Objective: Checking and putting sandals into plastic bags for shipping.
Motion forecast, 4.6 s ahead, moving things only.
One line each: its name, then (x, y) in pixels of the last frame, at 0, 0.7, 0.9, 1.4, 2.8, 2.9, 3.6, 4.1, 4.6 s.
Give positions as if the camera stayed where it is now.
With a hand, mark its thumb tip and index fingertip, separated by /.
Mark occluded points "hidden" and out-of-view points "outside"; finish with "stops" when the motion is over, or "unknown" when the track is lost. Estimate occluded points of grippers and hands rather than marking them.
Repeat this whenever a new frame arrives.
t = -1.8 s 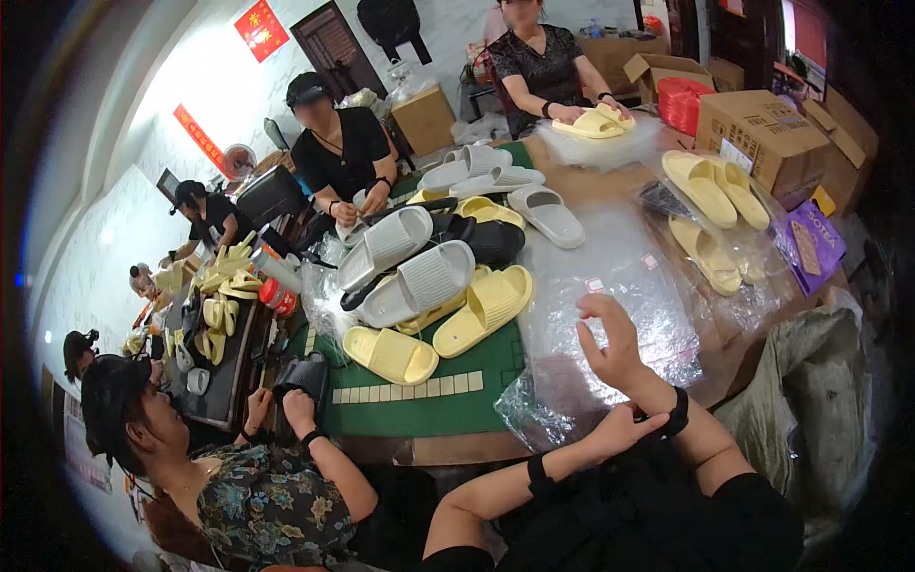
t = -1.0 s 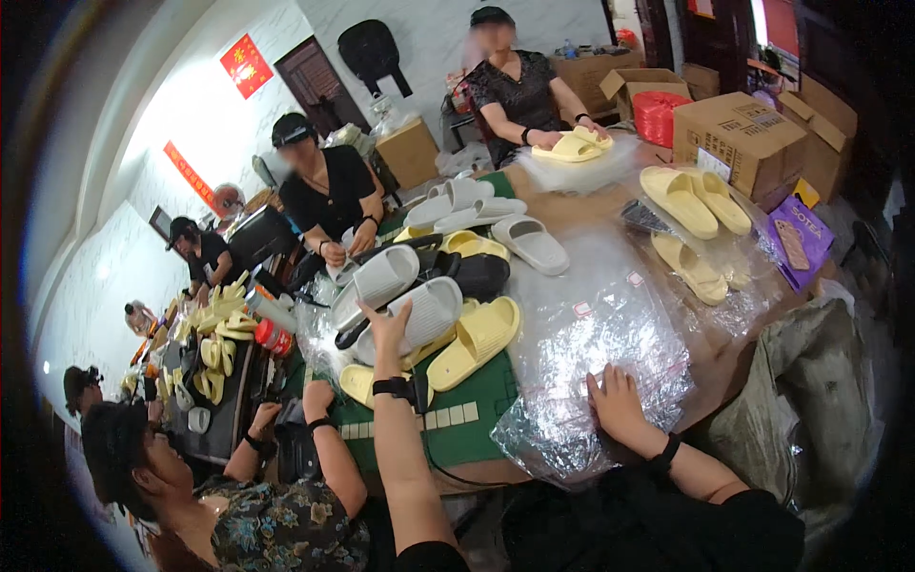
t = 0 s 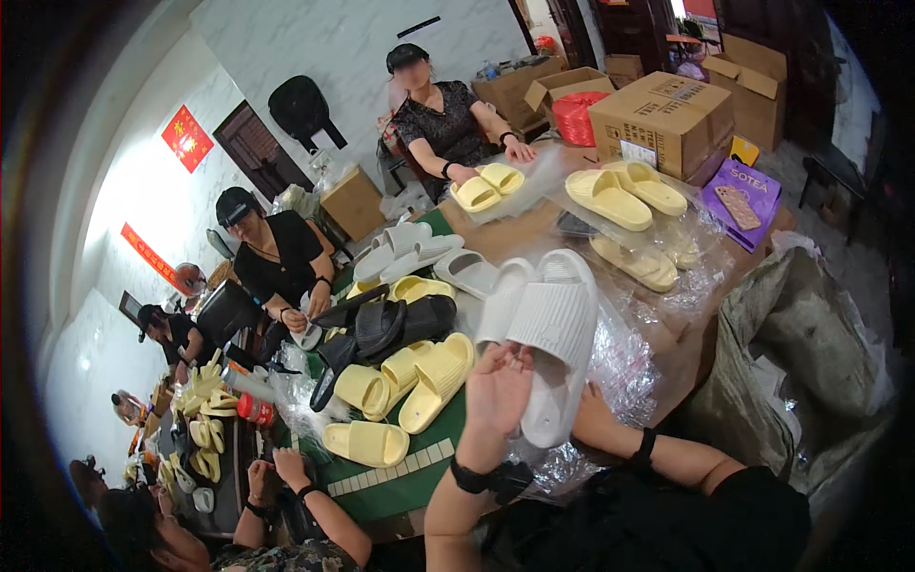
pair of gray sandals: (540, 329) (531, 345) (531, 345) (533, 338) (589, 429) (586, 429) (586, 431) (584, 439) (585, 439)
clear plastic bag: (608, 350) (608, 350) (608, 350) (608, 350) (608, 350) (608, 350) (554, 346) stops
left hand: (501, 349)/(503, 343) (574, 411)/(573, 413) (565, 429)/(560, 425) (578, 436)/(575, 417) (548, 432)/(552, 419) (544, 420)/(545, 405) (543, 400)/(532, 385) (529, 393)/(523, 387) (522, 378)/(519, 378)
right hand: (569, 416)/(561, 395) (568, 418)/(565, 397) (567, 409)/(565, 395) (528, 356)/(532, 328) (641, 438)/(611, 419) (639, 441)/(610, 422) (639, 445)/(612, 425) (638, 449)/(610, 434) (642, 448)/(613, 434)

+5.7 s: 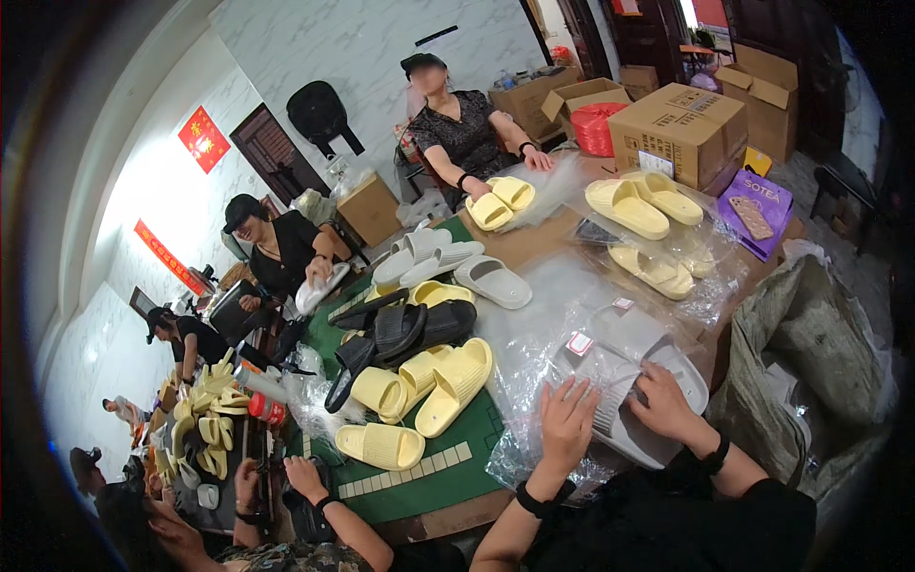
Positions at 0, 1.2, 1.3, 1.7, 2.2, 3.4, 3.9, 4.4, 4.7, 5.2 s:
pair of gray sandals: (633, 379) (650, 394) (653, 399) (682, 409) (660, 438) (686, 385) (644, 422) (650, 375) (656, 370) (659, 369)
clear plastic bag: (579, 350) (580, 373) (588, 372) (592, 371) (597, 352) (594, 378) (582, 350) (587, 348) (583, 341) (593, 331)
left hand: (591, 404)/(596, 389) (556, 386)/(552, 375) (552, 367)/(547, 358) (566, 362)/(570, 348) (588, 401)/(591, 389) (555, 354)/(558, 346) (559, 354)/(558, 336) (574, 371)/(567, 344) (611, 388)/(617, 357) (617, 404)/(635, 372)
right hand: (630, 399)/(639, 382) (676, 395)/(676, 378) (682, 396)/(677, 377) (700, 409)/(690, 392) (690, 438)/(673, 424) (705, 376)/(694, 370) (672, 423)/(666, 408) (667, 392)/(666, 376) (654, 401)/(658, 380) (658, 398)/(661, 373)

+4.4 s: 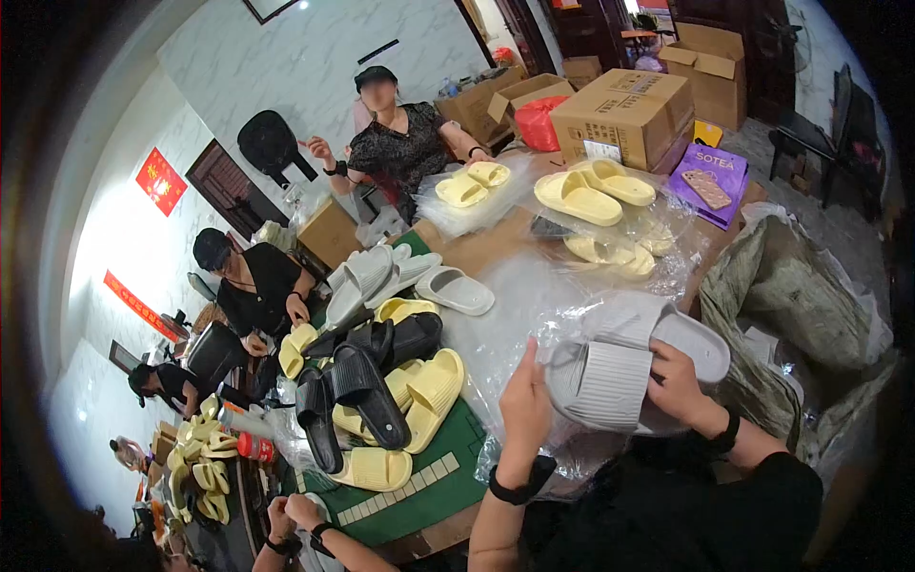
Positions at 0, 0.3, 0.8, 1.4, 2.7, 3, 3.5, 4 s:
pair of gray sandals: (622, 360) (628, 354) (630, 352) (618, 364) (618, 369) (607, 377) (607, 366) (596, 397)
clear plastic bag: (550, 343) (546, 337) (554, 326) (539, 338) (535, 341) (536, 342) (522, 340) (527, 338)
left hand: (543, 367)/(532, 342) (584, 378)/(585, 347) (593, 393)/(605, 359) (569, 390)/(583, 351) (545, 400)/(549, 363) (558, 396)/(566, 360) (571, 402)/(584, 372) (503, 380)/(500, 360)
right hand: (643, 374)/(638, 359) (632, 385)/(631, 364) (635, 381)/(634, 356) (616, 411)/(617, 392) (628, 389)/(624, 372) (607, 412)/(611, 391) (603, 399)/(602, 376) (620, 404)/(606, 395)

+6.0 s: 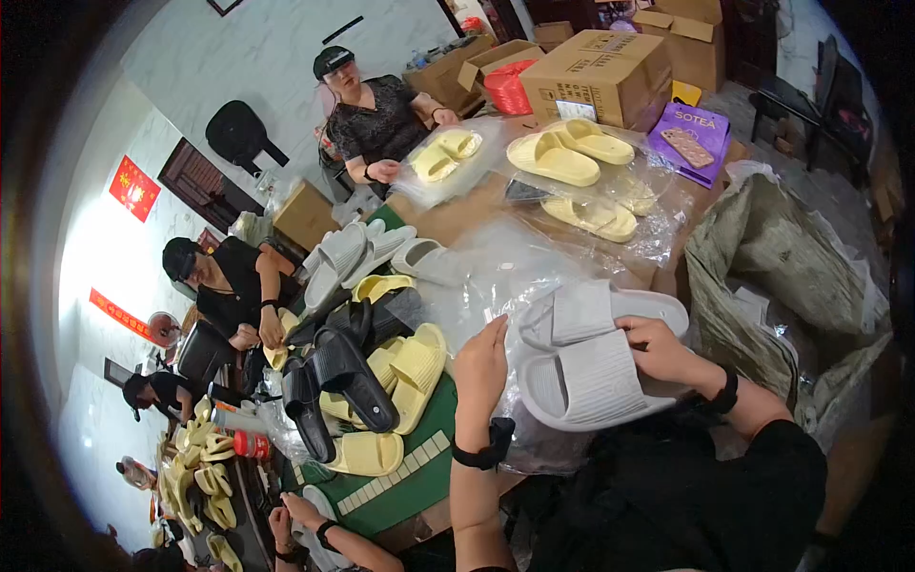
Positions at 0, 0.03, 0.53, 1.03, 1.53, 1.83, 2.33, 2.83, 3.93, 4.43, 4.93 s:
pair of gray sandals: (598, 350) (599, 352) (594, 331) (597, 325) (593, 321) (589, 320) (571, 337) (562, 321) (532, 343) (548, 330) (524, 323)
clear plastic bag: (500, 300) (502, 299) (498, 308) (511, 302) (517, 300) (531, 301) (526, 314) (540, 310) (517, 331) (553, 336) (527, 330)
left hand: (505, 329)/(505, 319) (505, 329)/(504, 320) (516, 339)/(515, 323) (541, 346)/(540, 320) (575, 362)/(588, 332) (566, 358)/(574, 327) (569, 371)/(586, 344) (579, 377)/(598, 349) (496, 362)/(450, 353) (549, 369)/(558, 362) (531, 376)/(547, 366)
right hand: (618, 351)/(609, 343) (619, 352)/(609, 344) (613, 325)/(603, 311) (602, 363)/(604, 344) (590, 370)/(591, 341) (595, 366)/(595, 333) (598, 363)/(595, 340) (586, 362)/(585, 331) (565, 381)/(558, 346) (552, 342)/(560, 316) (579, 390)/(556, 354)

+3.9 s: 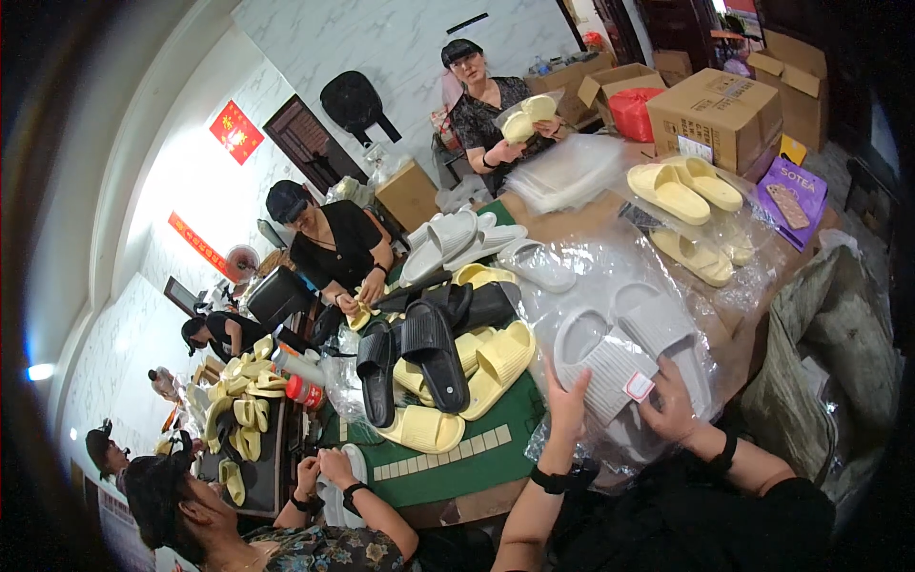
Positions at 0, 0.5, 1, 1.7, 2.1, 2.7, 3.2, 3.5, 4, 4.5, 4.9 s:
pair of gray sandals: (632, 355) (642, 349) (622, 338) (617, 337) (619, 338) (645, 332) (713, 335) hidden (868, 353) (845, 381) (845, 381)
clear plastic bag: (622, 340) (645, 356) (624, 345) (621, 341) (623, 344) (643, 338) (716, 337) hidden (867, 353) (843, 384) (843, 384)
large gray-green woven sack: (818, 369) (818, 369) (818, 369) (818, 369) (818, 369) (818, 369) (818, 369) (818, 369) (846, 410) (852, 387) (858, 370)
left hand: (581, 371)/(539, 352) (623, 392)/(632, 388) (603, 394)/(620, 389) (628, 399)/(635, 392) (634, 405)/(640, 393) (634, 401)/(636, 389) (673, 400)/(675, 364) (761, 395)/(765, 360) (753, 407)/(756, 405) (755, 409)/(756, 402) (726, 416)/(731, 406)
right hand: (637, 405)/(640, 370) (633, 366)/(646, 343) (645, 418)/(634, 378) (671, 404)/(656, 366) (680, 386)/(665, 354) (671, 407)/(671, 354) (683, 328)/(685, 286) (815, 275)/(848, 257) unknown

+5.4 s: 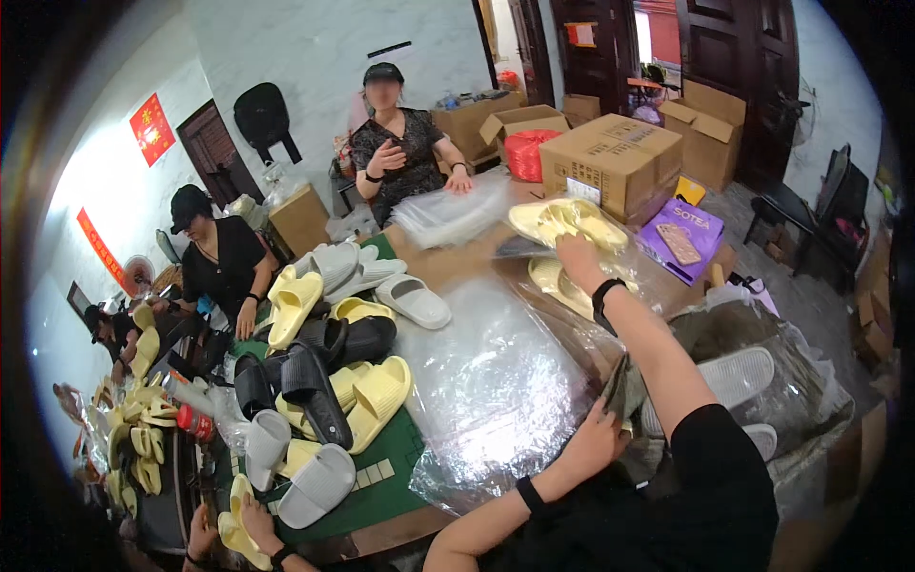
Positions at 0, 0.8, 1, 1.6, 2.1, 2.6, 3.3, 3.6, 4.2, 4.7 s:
bagged yellow and black sandal pairs: (566, 226) (783, 322) (762, 377) (718, 376) (708, 399) (726, 391) stops
bagged pair of yellow sandals: (569, 289) (569, 289) (569, 289) (569, 289) (569, 289) (582, 274) (710, 268) (716, 375) (678, 403) (699, 403)
large gray-green woven sack: (743, 386) (711, 425) (716, 423) (714, 412) (729, 402) (732, 408) (709, 421) (701, 400) (734, 413) (732, 407)
left hand: (618, 442)/(622, 435) (615, 425)/(623, 418) (621, 418)/(626, 413) (615, 424)/(619, 420) (613, 426)/(621, 420) (593, 448)/(603, 427) (606, 439)/(615, 410) (604, 417)/(612, 391) (605, 419)/(618, 402) (603, 415)/(620, 399)
right hand: (568, 255)/(565, 246) (822, 355)/(836, 343) (807, 422)/(811, 399) (771, 380)/(776, 372) (753, 372)/(753, 370) (590, 310)/(601, 285) (781, 238)/(775, 212) (741, 387)/(731, 374) (649, 449)/(645, 443) (805, 388)/(832, 376)

